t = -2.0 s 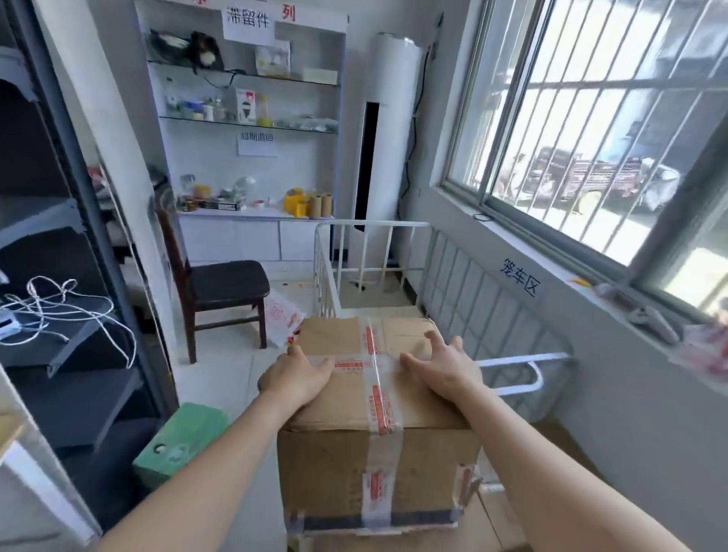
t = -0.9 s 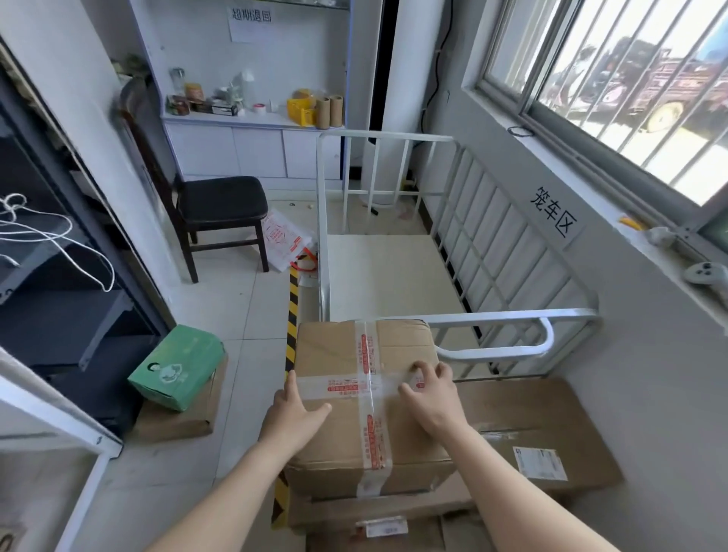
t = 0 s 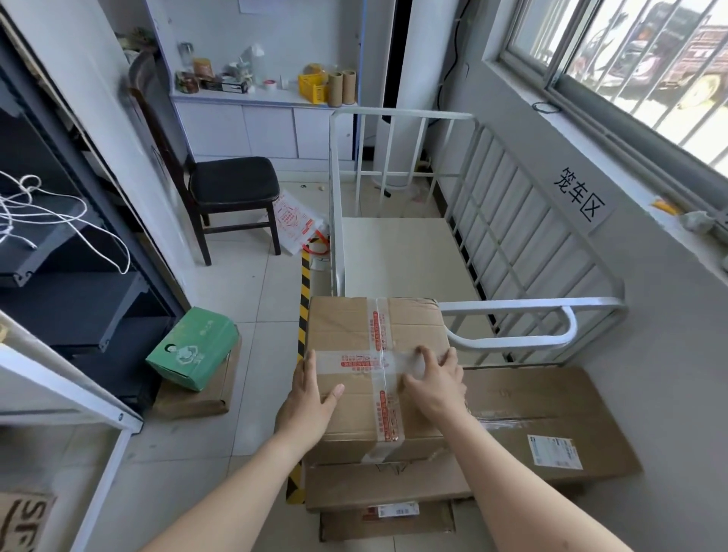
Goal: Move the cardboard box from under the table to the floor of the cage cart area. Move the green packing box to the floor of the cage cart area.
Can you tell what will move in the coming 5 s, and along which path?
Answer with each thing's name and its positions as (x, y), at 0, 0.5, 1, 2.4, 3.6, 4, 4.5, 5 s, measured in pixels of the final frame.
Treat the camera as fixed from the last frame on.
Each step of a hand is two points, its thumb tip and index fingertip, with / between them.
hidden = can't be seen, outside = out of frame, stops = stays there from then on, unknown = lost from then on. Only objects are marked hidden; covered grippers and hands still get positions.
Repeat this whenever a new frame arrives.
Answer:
cardboard box with red-and-white tape: (375, 376) (372, 368) (388, 350) stops
green packing box: (193, 347) (193, 347) (193, 347) (193, 347) (200, 275) (182, 197) (242, 171) (633, 414)
left hand: (343, 382)/(310, 344) (343, 369)/(324, 340) (288, 325)/(290, 323) (134, 334)/(136, 334) (165, 266)/(154, 269) (121, 172)/(106, 173) (151, 116)/(140, 110) (541, 339)/(476, 302)
right hand: (406, 375)/(418, 346) (402, 363)/(417, 339) (370, 337)/(373, 309) (197, 295)/(202, 287) (220, 249)/(237, 255) (198, 177)/(226, 185) (268, 179)/(319, 175) outside

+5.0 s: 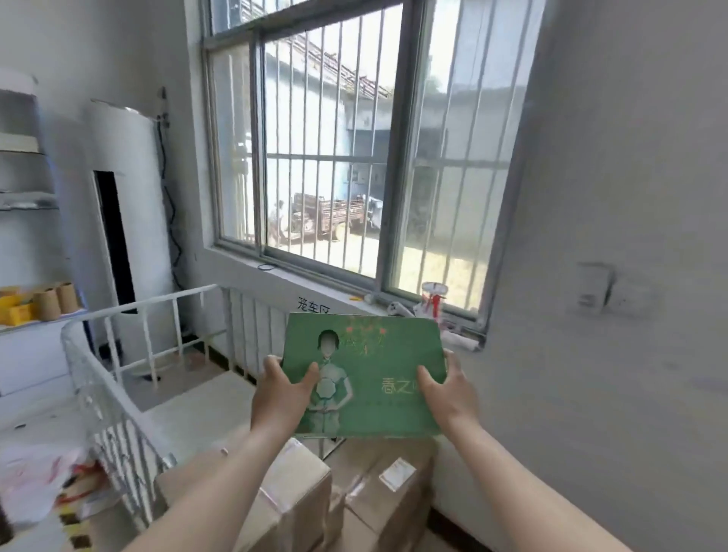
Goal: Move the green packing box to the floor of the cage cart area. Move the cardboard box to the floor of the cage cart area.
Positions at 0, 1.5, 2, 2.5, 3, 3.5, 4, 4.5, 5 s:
green packing box: (362, 376) (364, 452) (354, 452) (354, 452) hidden hidden hidden hidden hidden
left hand: (316, 363)/(289, 368) (349, 439)/(332, 442) (348, 429)/(341, 433) (207, 451)/(205, 451) outside outside outside outside outside
right hand: (419, 366)/(434, 351) (379, 416)/(376, 412) (357, 426)/(349, 425) (260, 404)/(244, 395) outside outside outside outside outside

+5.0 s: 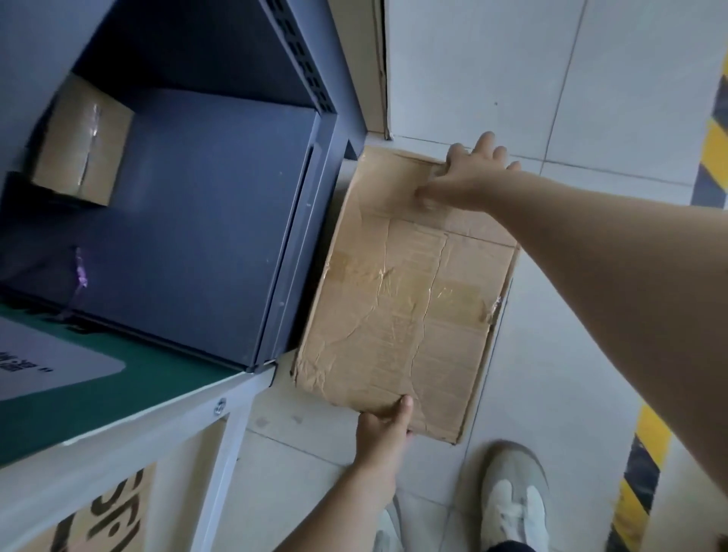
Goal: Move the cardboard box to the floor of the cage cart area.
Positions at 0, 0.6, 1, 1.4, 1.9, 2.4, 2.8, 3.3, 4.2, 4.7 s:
worn plain cardboard box: (404, 294) (425, 310) (450, 296) (449, 285) outside hidden hidden hidden hidden hidden
left hand: (412, 399)/(413, 409) (397, 395)/(340, 393) (372, 304)/(328, 304) (389, 266)/(323, 251) unknown
right hand: (424, 191)/(452, 168) (496, 257)/(551, 240) (544, 290)/(602, 287) (547, 297)/(600, 300) unknown

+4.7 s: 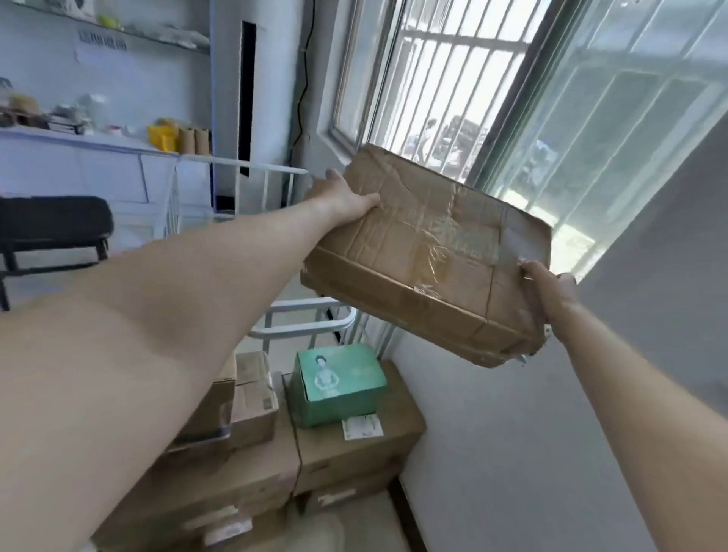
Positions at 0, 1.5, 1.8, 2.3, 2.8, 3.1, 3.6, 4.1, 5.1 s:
worn plain cardboard box: (430, 253) (354, 359) stops
left hand: (381, 190)/(328, 173) (308, 344)/(293, 343) (321, 343)/(308, 345) (295, 368)/(284, 364) (139, 388)/(135, 378) (124, 357)/(127, 350) (55, 361)/(71, 360) (57, 435)/(75, 431) (124, 528)/(129, 511)
right hand: (516, 257)/(535, 281) (378, 329)/(381, 323) (366, 337)/(361, 330) (345, 342)/(335, 333) (238, 357)/(229, 345) (212, 336)/(207, 326) (192, 343)/(196, 337) (196, 426)/(210, 408) (296, 506)/(299, 484)

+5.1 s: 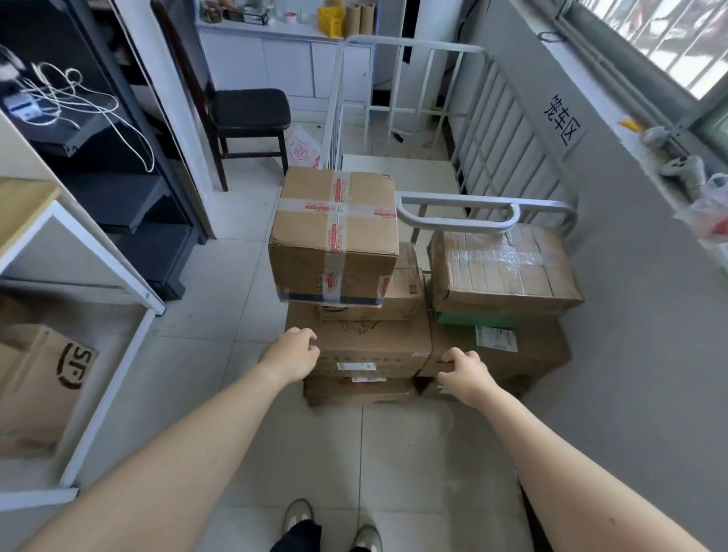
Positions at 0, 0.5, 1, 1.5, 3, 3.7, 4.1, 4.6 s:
large cardboard box with mountain emblem: (358, 345) (358, 345) (355, 341) (357, 335) (352, 340) (356, 343) (357, 345) (356, 361)
left hand: (315, 342)/(316, 333) (303, 351)/(301, 345) (324, 352)/(322, 331) (333, 317)/(301, 306) (327, 317)/(300, 298) (328, 316)/(298, 300) (328, 316)/(298, 304) (322, 316)/(285, 317)
right hand: (441, 374)/(443, 359) (411, 362)/(418, 351) (396, 355)/(413, 336) (401, 315)/(428, 311) (395, 318)/(431, 322) (393, 319)/(431, 322) (391, 320)/(430, 324) (405, 329)/(434, 342)

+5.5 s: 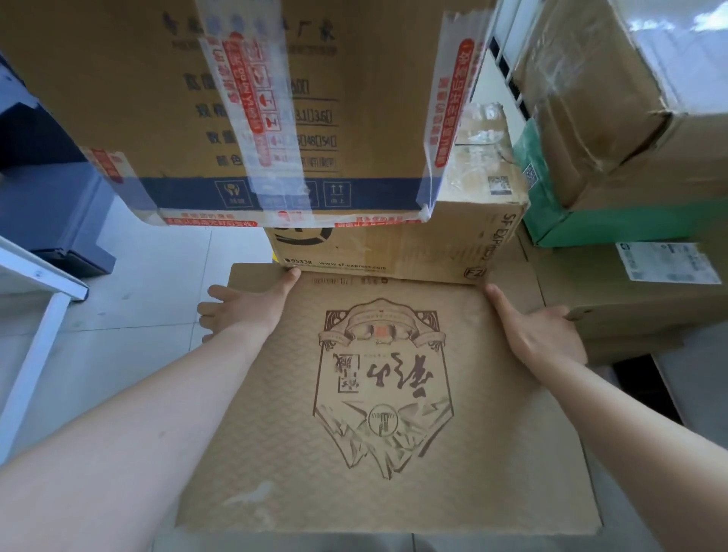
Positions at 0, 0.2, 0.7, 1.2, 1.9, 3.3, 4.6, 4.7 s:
large cardboard box with mountain emblem: (387, 393) (381, 409) (388, 438) (381, 442) (277, 524) hidden outside outside
left hand: (300, 271)/(213, 291) (298, 276)/(213, 290) (293, 306)/(244, 311) (276, 303)/(209, 325) (118, 359)/(67, 403) unknown
right hand: (488, 285)/(556, 312) (498, 299)/(555, 333) (509, 326)/(569, 354) (499, 321)/(561, 350) (421, 344)/(477, 383) unknown

